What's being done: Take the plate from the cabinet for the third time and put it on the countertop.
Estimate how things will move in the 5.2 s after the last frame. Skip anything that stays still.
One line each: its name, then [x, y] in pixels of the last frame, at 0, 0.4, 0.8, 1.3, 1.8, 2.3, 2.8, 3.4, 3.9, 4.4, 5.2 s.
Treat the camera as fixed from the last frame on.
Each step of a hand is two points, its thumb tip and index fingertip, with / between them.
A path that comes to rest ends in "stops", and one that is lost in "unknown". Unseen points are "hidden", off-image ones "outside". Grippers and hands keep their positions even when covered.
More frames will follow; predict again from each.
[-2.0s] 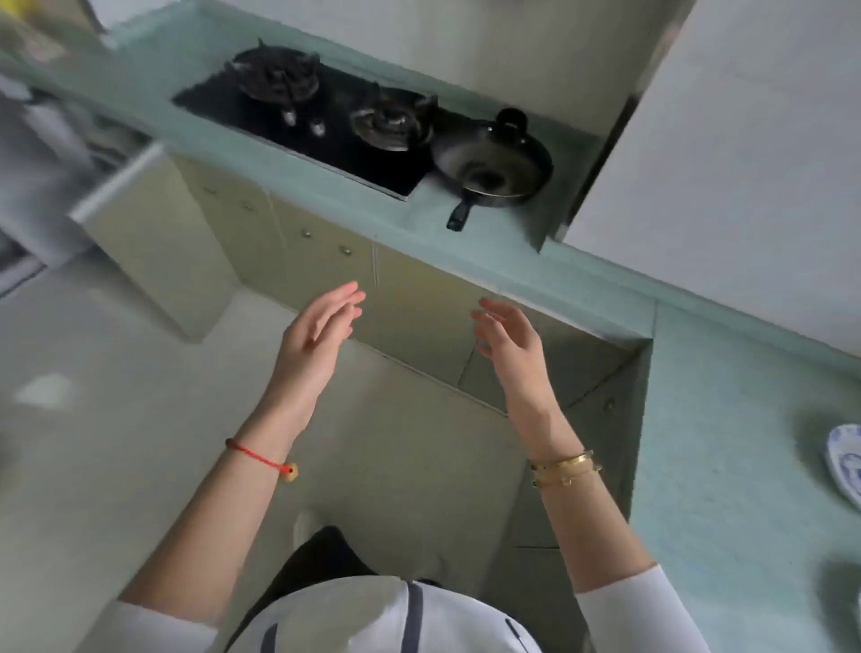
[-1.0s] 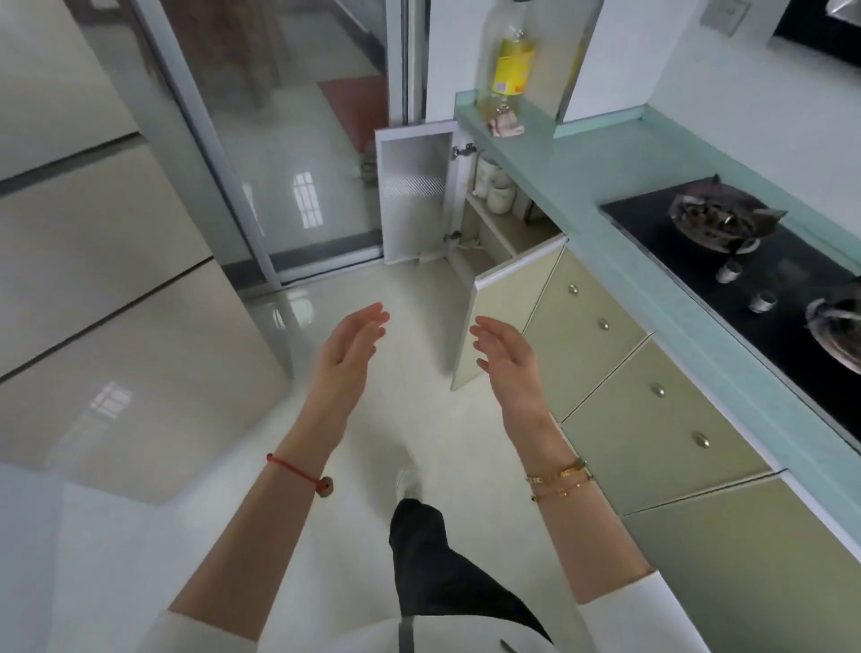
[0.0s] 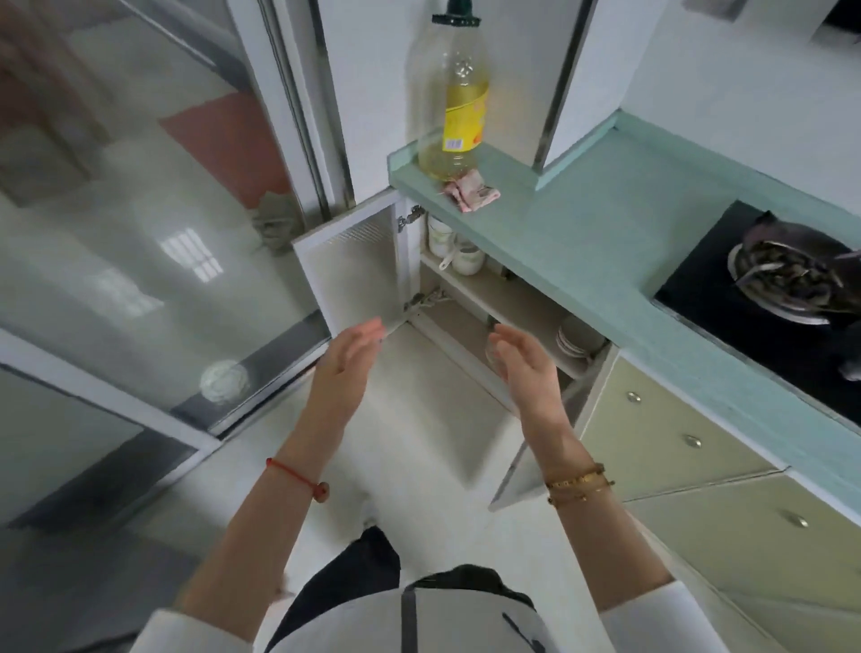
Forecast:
white plate with green leaf pattern: hidden [504, 339] [504, 339] [504, 339] [508, 351] [510, 352] [507, 350] [486, 353] [467, 335] [475, 299] [665, 438]
left hand: [380, 341]/[386, 321] [404, 274]/[418, 266] [449, 279]/[459, 277] [470, 331]/[473, 328] [488, 341]/[490, 333] [489, 343]/[494, 339] [486, 342]/[490, 335] [461, 342]/[468, 334] [437, 326]/[448, 310] [439, 287]/[451, 268] [633, 369]/[669, 361]
right hand: [499, 344]/[494, 328] [502, 314]/[501, 308] [511, 321]/[506, 319] [506, 364]/[505, 365] [521, 371]/[525, 370] [521, 372]/[527, 371] [520, 369]/[526, 368] [502, 373]/[509, 370] [487, 360]/[496, 356] [500, 335]/[510, 326] [660, 525]/[694, 534]

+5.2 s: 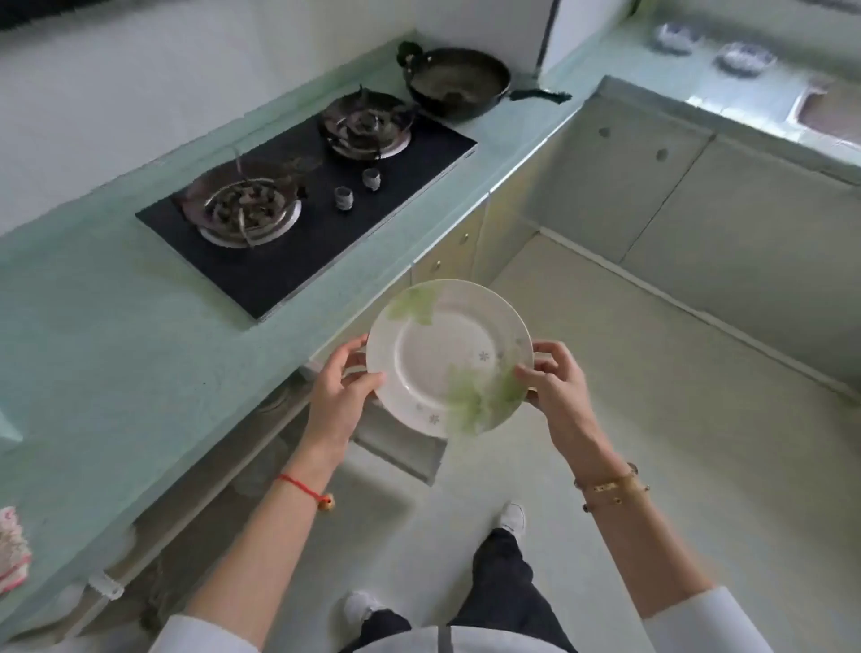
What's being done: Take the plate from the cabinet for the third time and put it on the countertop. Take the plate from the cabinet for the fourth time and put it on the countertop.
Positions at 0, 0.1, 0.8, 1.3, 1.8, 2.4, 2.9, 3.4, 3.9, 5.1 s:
white plate with green leaf pattern: [449, 358] [508, 334] [733, 210] [756, 116] [726, 68] [665, 52] [642, 75] [638, 78] [628, 80] [628, 80]
left hand: [384, 373]/[374, 340] [445, 344]/[437, 310] [688, 197]/[691, 169] [720, 98]/[731, 74] [701, 52]/[708, 32] [647, 36]/[644, 27] [626, 55]/[625, 50] [620, 56]/[622, 50] [627, 38]/[618, 34] [738, 143]/[722, 149]
right hand: [515, 374]/[520, 354] [575, 353]/[582, 333] [808, 226]/[812, 215] [813, 124]/[820, 118] [771, 66]/[778, 62] [705, 44]/[708, 45] [680, 69]/[678, 71] [674, 69]/[674, 71] [686, 40]/[686, 43] [684, 101]/[676, 107]

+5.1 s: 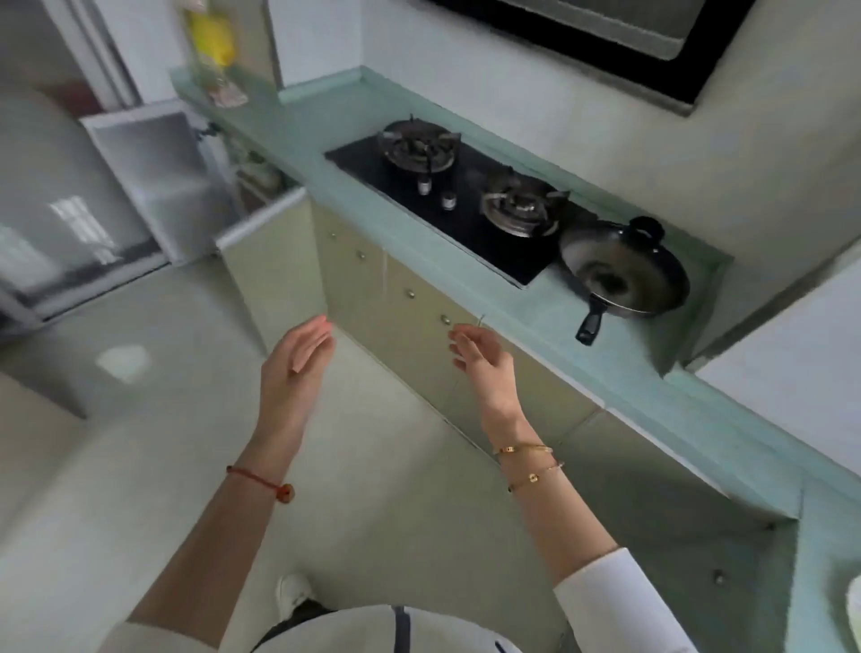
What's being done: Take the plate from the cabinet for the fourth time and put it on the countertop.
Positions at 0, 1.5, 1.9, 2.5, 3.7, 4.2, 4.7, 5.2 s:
white plate with green leaf pattern: hidden [317, 255] [317, 255] [317, 255] [326, 264] [324, 266] [280, 252] [220, 187]
left hand: [332, 344]/[328, 324] [8, 115]/[8, 105] [64, 85]/[75, 81] [178, 123]/[186, 122] [311, 259]/[313, 254] [306, 264]/[316, 257] [260, 248]/[272, 241] [194, 186]/[212, 175]
right hand: [457, 339]/[450, 335] [105, 118]/[104, 117] [140, 107]/[148, 112] [226, 150]/[229, 155] [333, 275]/[339, 277] [329, 276]/[339, 275] [287, 265]/[298, 262] [228, 206]/[242, 201]

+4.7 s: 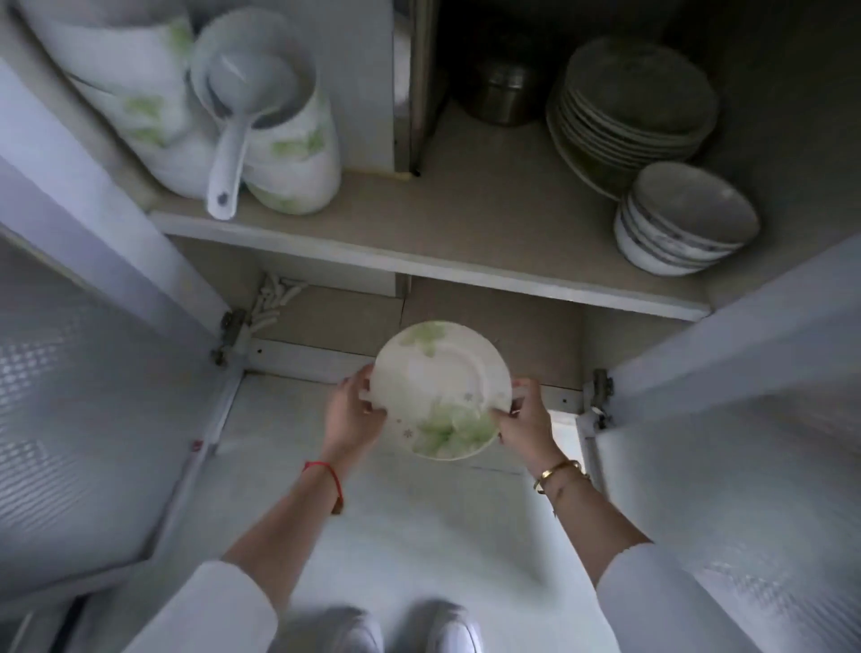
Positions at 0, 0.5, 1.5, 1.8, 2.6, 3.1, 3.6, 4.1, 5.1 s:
white plate with green leaf pattern: [441, 389] [587, 563] hidden hidden hidden hidden hidden hidden hidden
left hand: [377, 415]/[380, 369] outside/[289, 437] unknown
right hand: [488, 413]/[505, 387] outside unknown

